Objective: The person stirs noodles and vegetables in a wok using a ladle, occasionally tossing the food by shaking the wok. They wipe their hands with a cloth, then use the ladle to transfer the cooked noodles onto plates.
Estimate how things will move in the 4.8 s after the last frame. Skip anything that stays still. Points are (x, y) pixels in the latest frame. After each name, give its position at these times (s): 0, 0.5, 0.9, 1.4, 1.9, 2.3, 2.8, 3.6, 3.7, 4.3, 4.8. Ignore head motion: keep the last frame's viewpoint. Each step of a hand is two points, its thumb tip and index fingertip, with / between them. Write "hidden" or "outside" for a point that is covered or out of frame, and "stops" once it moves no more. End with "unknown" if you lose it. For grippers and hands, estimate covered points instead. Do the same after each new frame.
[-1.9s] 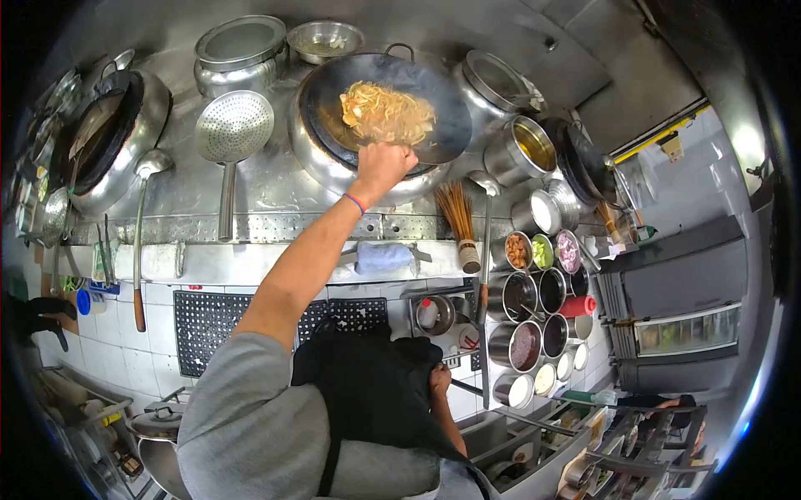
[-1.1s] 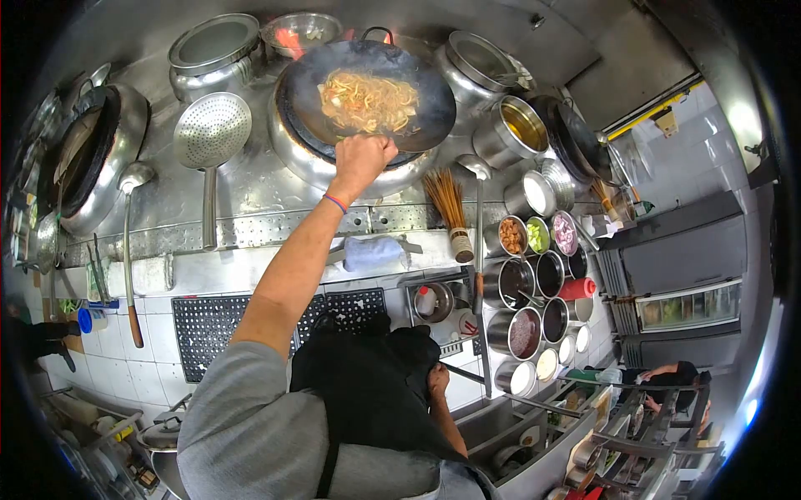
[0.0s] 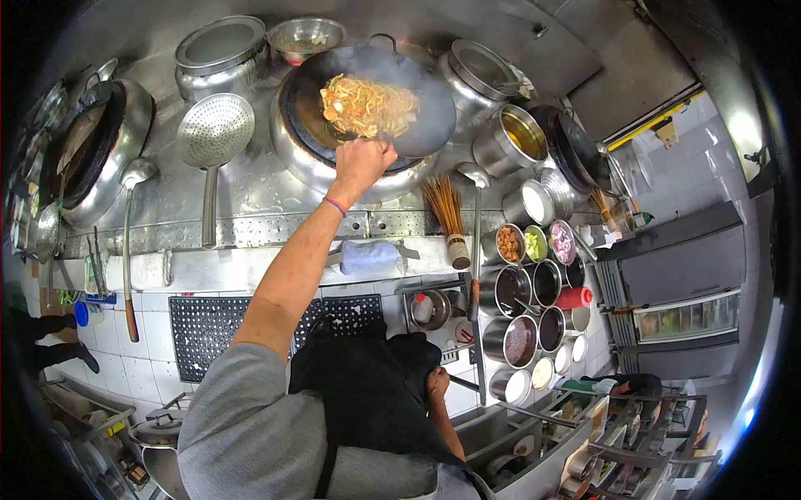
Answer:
black two-handled wok: (369, 105) (369, 113) (369, 136) (372, 119) (367, 104) (368, 111) (366, 120) (368, 102) (369, 102) (383, 100) (380, 97)
long steel ladle with wooden handle: (477, 232) (477, 232) (477, 232) (477, 232) (477, 232) (477, 232) (477, 232) (477, 232) (477, 232) (480, 219) (491, 180)
stir-fried noodles with vegetables: (369, 106) (369, 111) (360, 129) (379, 81) (367, 110) (365, 112) (365, 116) (366, 104) (367, 105) (383, 103) (380, 100)
left hand: (393, 148)/(381, 158) (397, 166)/(385, 173) (410, 157)/(395, 165) (386, 197)/(378, 206) (398, 149)/(389, 159) (402, 155)/(385, 159) (402, 158)/(381, 160) (403, 158)/(382, 164) (401, 157)/(382, 163) (395, 157)/(375, 166) (399, 160)/(376, 168)
right hand: (437, 366)/(434, 367) (436, 365)/(432, 369) (437, 363)/(434, 367) (438, 363)/(434, 369) (433, 365)/(431, 368) (416, 375)/(413, 378) (404, 387)/(402, 388) (403, 351)/(403, 350) (412, 329)/(412, 325) (460, 281)/(470, 274) (473, 233)/(472, 229)

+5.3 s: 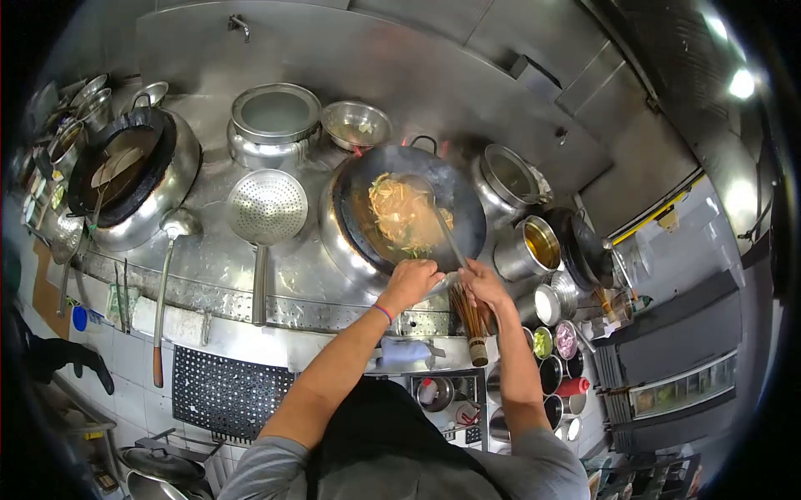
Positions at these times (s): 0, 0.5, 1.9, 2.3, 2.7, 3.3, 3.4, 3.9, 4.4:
long steel ladle with wooden handle: (451, 240) (454, 244) (512, 298) (491, 290) (486, 274) (476, 264) (468, 261) (476, 263) (485, 266)
stir-fried noodles with vegetables: (407, 212) (406, 220) (422, 232) (424, 231) (419, 223) (423, 214) (423, 214) (413, 216) (414, 219)
left hand: (444, 275)/(428, 277) (444, 274)/(429, 277) (455, 287)/(441, 296) (456, 279)/(441, 287) (439, 282)/(427, 290) (379, 326)/(351, 301) (367, 352)/(334, 328) (355, 358)/(320, 348) (344, 359)/(326, 351)
right hand: (457, 268)/(453, 262) (473, 268)/(466, 249) (543, 336)/(538, 310) (518, 321)/(511, 297) (498, 321)/(502, 297) (466, 283)/(477, 267) (457, 281)/(469, 265) (479, 291)/(485, 267) (478, 288)/(485, 269)

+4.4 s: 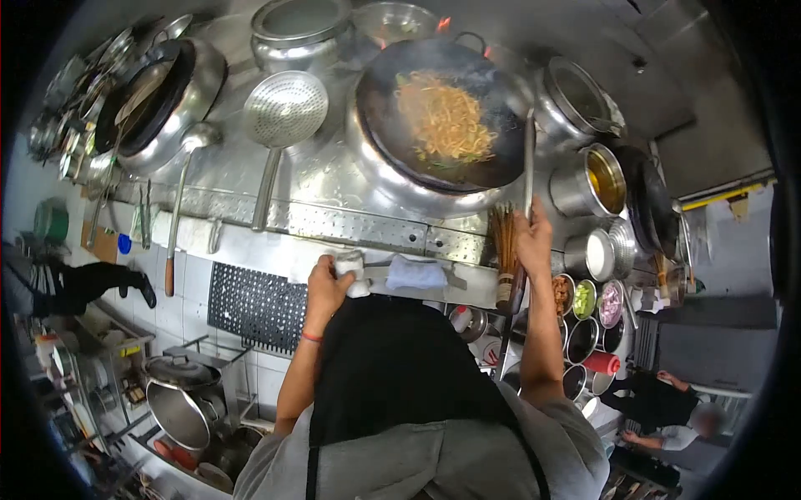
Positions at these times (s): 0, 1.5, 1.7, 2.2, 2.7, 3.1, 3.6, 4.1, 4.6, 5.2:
black two-handled wok: (442, 115) (442, 115) (442, 115) (442, 115) (451, 112) (451, 111) (444, 124) (442, 140) (457, 130) (446, 151)
long steel ladle with wooden handle: (528, 187) (498, 127) (481, 132) (495, 191) (502, 207) (536, 257) (506, 250) (512, 207) (553, 195) (542, 230)
small white cloth: (352, 271) (362, 304) (361, 288) (388, 211) (421, 173) (420, 173) (423, 199) (405, 243) (430, 229) (396, 251)
stir-fried noodles with vegetables: (444, 119) (444, 114) (444, 121) (448, 125) (452, 118) (457, 120) (449, 129) (458, 98) (464, 124) (461, 164)
left hand: (350, 274)/(333, 263) (365, 297)/(376, 279) (357, 275)/(373, 266) (369, 185)/(396, 195) (427, 150)/(428, 159) (431, 148)/(431, 160) (428, 179)/(437, 186) (416, 218)/(420, 224) (435, 220)/(438, 221) (408, 240)/(408, 244)
right hand: (515, 214)/(528, 192) (498, 140)/(498, 133) (501, 157)/(498, 139) (494, 229)/(506, 210) (502, 250)/(513, 230) (545, 293)/(553, 266) (506, 265)/(512, 232) (511, 219)/(521, 192) (542, 183)/(542, 192) (538, 206)/(530, 209)

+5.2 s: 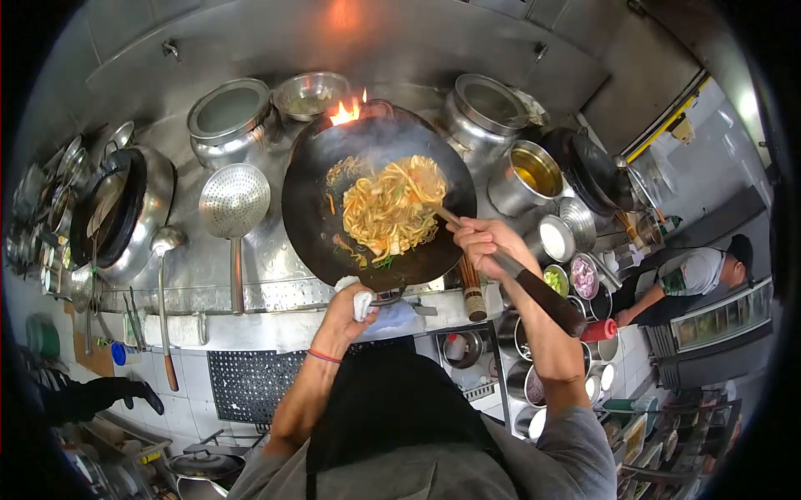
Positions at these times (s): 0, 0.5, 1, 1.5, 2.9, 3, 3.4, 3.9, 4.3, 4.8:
black two-handled wok: (378, 200) (377, 201) (376, 195) (404, 194) (445, 248) (470, 268) (539, 417) outside outside outside
long steel ladle with wooden handle: (476, 237) (466, 250) (469, 262) (438, 286) (438, 378) (454, 411) outside outside outside hidden
small white cloth: (358, 299) (359, 298) (360, 299) (367, 311) (340, 313) (355, 329) (418, 430) (456, 495) outside outside
stir-fried noodles with vegetables: (390, 207) (386, 208) (389, 201) (403, 212) (443, 253) (467, 272) (530, 419) outside outside outside
left hand: (367, 287)/(368, 290) (367, 284)/(370, 286) (368, 288)/(370, 290) (366, 275)/(377, 285) (353, 302)/(352, 308) (369, 320)/(367, 324) (433, 433)/(433, 430) outside outside outside
right hand: (464, 218)/(458, 223) (451, 231)/(447, 235) (460, 251)/(456, 251) (434, 287)/(428, 288) (443, 356)/(443, 350) (460, 390)/(462, 385) outside outside outside unknown

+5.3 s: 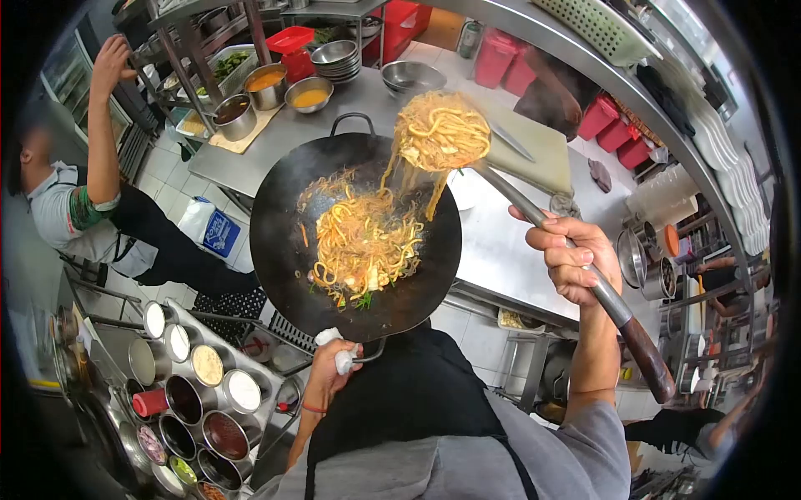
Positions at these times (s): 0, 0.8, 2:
black two-handled wok: (355, 236) (344, 253) (341, 276)
long steel ladle with wooden handle: (547, 226) (528, 198) (486, 179)
small white cloth: (338, 351) (351, 370) (379, 381)
stir-fried noodles with vegetables: (365, 242) (356, 256) (352, 276)
left hand: (347, 342)/(349, 344) (356, 360)/(360, 359) (381, 368)/(385, 367)
right hand: (555, 220)/(522, 212) (522, 189)/(520, 189) (485, 195)/(486, 174)

